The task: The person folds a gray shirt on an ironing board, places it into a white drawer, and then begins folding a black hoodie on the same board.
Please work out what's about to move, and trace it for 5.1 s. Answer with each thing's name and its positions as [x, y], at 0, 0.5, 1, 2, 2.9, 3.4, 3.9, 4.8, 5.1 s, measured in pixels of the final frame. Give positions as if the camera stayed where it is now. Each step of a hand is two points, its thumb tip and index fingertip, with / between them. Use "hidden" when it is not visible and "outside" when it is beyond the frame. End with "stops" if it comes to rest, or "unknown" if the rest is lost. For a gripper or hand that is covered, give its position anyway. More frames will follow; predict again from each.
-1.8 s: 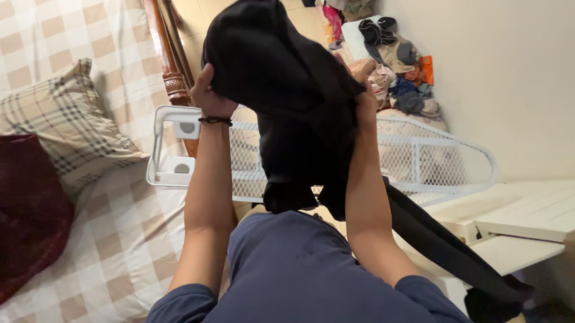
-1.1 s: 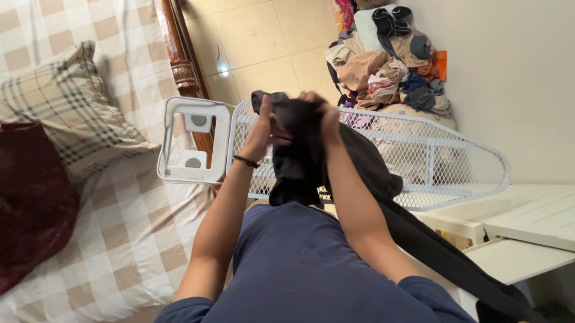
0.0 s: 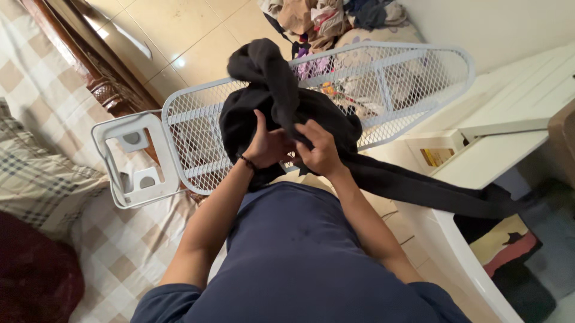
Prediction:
black hoodie: [289, 117] [325, 127] [326, 118] [296, 129] [289, 136] [285, 140] [288, 150] [289, 124] [287, 118]
left hand: [261, 112]/[295, 123] [294, 114]/[303, 97] [295, 114]/[317, 85] [259, 143]/[241, 140] [248, 116]/[238, 108] [256, 114]/[242, 116] [264, 127]/[250, 135] [277, 129]/[269, 118] [316, 166]/[331, 140]
right hand: [298, 141]/[295, 125] [375, 125]/[370, 117] [376, 97]/[364, 89] [333, 129]/[350, 121] [341, 107]/[336, 96] [322, 106]/[316, 93] [321, 111]/[333, 105] [327, 107]/[332, 100] [346, 161]/[359, 151]

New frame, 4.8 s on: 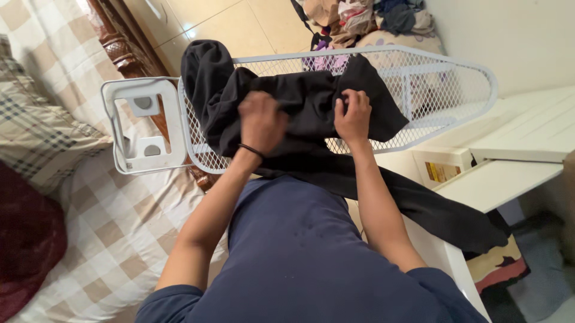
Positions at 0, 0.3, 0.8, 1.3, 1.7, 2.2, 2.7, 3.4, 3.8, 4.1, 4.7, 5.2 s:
black hoodie: [296, 112] [294, 105] [307, 102] [300, 103] [295, 103] [294, 91] [294, 77] [291, 84] [290, 103] [289, 103] [291, 105] [294, 105]
left hand: [284, 116]/[277, 103] [316, 159]/[336, 136] [306, 114]/[313, 108] [277, 114]/[285, 103] [260, 110]/[272, 103] [275, 68]/[265, 62] [244, 66]/[236, 62] [299, 136]/[298, 118] [265, 155]/[279, 149] [278, 129]/[270, 133] [233, 105]/[238, 90] [242, 84]/[235, 75]
right hand: [337, 101]/[344, 95] [348, 158]/[361, 150] [347, 137]/[355, 128] [307, 135]/[313, 113] [335, 127]/[331, 122] [347, 63]/[368, 53] [393, 71]/[405, 70] [386, 92]/[392, 84] [396, 105]/[411, 102] [384, 106]/[402, 89] [368, 69]/[382, 61] [397, 37]/[414, 22]

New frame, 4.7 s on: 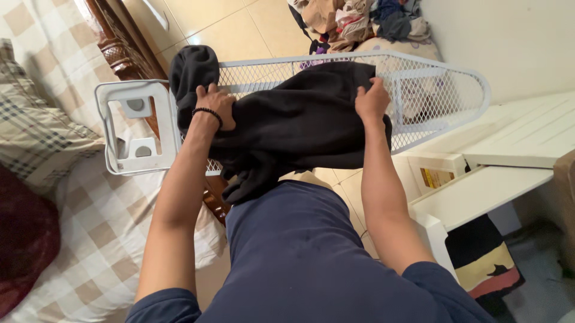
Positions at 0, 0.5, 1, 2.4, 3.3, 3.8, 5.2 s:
black hoodie: [283, 121] [285, 123] [279, 119] [257, 134] [269, 151] [259, 146] [251, 160]
left hand: [224, 121]/[230, 106] [233, 102]/[227, 93] [206, 92]/[166, 94] [183, 154]/[155, 152] [237, 118]/[236, 115] [197, 119]/[204, 111] [183, 181]/[197, 171]
right hand: [360, 87]/[374, 79] [387, 59]/[404, 45] [302, 115]/[299, 96] [270, 120]/[266, 112] [285, 126]/[263, 102] [300, 129]/[296, 119] [265, 107]/[259, 111]

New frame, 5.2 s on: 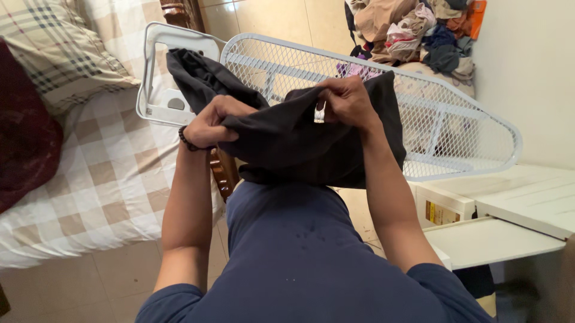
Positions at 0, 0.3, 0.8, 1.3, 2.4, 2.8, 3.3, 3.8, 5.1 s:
black hoodie: [296, 139] [302, 126] [307, 117] [312, 104] [331, 92] [336, 91] [340, 96] [341, 95] [344, 103]
left hand: [229, 139]/[244, 133] [267, 110]/[278, 90] [297, 32]/[302, 41] outside [281, 50]/[266, 15] [320, 122]/[328, 93] [327, 113]/[331, 86] [370, 119]/[385, 103] [423, 86]/[453, 92]
right hand: [324, 90]/[317, 92] [350, 48]/[341, 59] [357, 59]/[368, 60] [358, 72]/[364, 72] [408, 102]/[428, 86] [335, 114]/[357, 91] [408, 115]/[431, 108] [404, 130]/[415, 136] [392, 144]/[414, 138]

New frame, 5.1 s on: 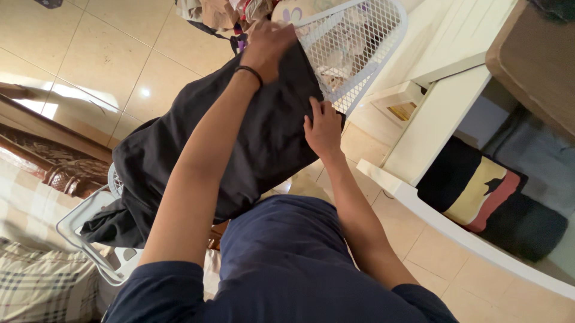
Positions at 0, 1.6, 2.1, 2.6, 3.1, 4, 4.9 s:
black hoodie: [238, 139] [250, 129] [240, 127] [237, 126] [253, 118] [250, 136] [249, 146]
left hand: [275, 58]/[297, 36] [273, 29]/[285, 12] [293, 89]/[293, 72] [278, 101]/[272, 75] [243, 119]/[224, 98] [237, 194]/[221, 210] [276, 195]/[261, 191]
right hand: [305, 121]/[312, 100] [339, 143]/[353, 147] [297, 127]/[296, 106] [298, 112]/[300, 92] [294, 88]/[303, 62] [255, 162]/[239, 139] [218, 180]/[213, 184]

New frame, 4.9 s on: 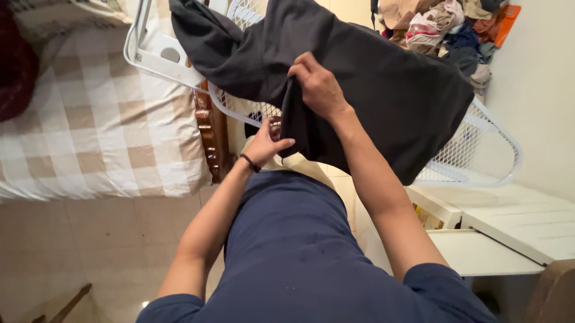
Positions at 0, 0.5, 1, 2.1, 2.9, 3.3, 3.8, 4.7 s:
black hoodie: [337, 90] [333, 87] [327, 84] [318, 84] [321, 84] [327, 85] [334, 86] [349, 83]
left hand: [292, 139]/[283, 123] [276, 122]/[275, 91] [224, 127]/[221, 125] [236, 72]/[230, 58] outside [197, 29]/[173, 39] outside [328, 91]/[341, 57]
right hand: [297, 77]/[293, 74] [322, 96]/[336, 73] [347, 101]/[364, 78] [324, 90]/[337, 64] [327, 93]/[339, 66] [302, 100]/[309, 72] [314, 95]/[324, 68] [398, 117]/[419, 104]

